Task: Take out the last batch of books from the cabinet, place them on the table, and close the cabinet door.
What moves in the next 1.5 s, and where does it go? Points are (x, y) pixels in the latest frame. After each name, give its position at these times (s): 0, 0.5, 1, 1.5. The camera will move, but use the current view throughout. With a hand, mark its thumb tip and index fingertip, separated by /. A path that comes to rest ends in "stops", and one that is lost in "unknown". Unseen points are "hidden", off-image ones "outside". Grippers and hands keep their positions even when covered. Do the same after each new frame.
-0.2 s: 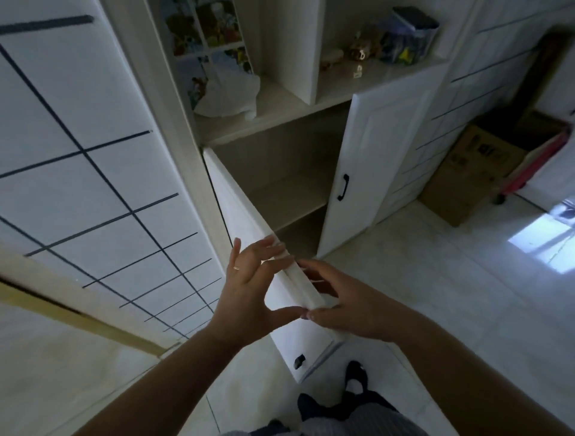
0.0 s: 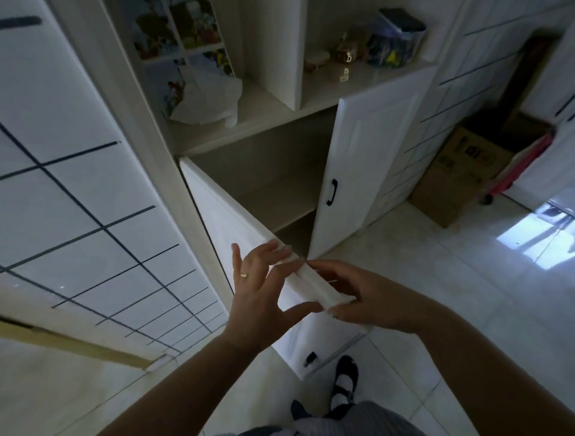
white cabinet door with black handle: (268, 268) (300, 208) (290, 181) (269, 168)
left hand: (321, 297)/(299, 255) (338, 211)/(338, 177) (326, 177)/(319, 138) (311, 168)/(310, 141)
right hand: (318, 311)/(304, 264) (380, 183)/(366, 170) (340, 164)/(350, 112) (319, 144)/(325, 99)

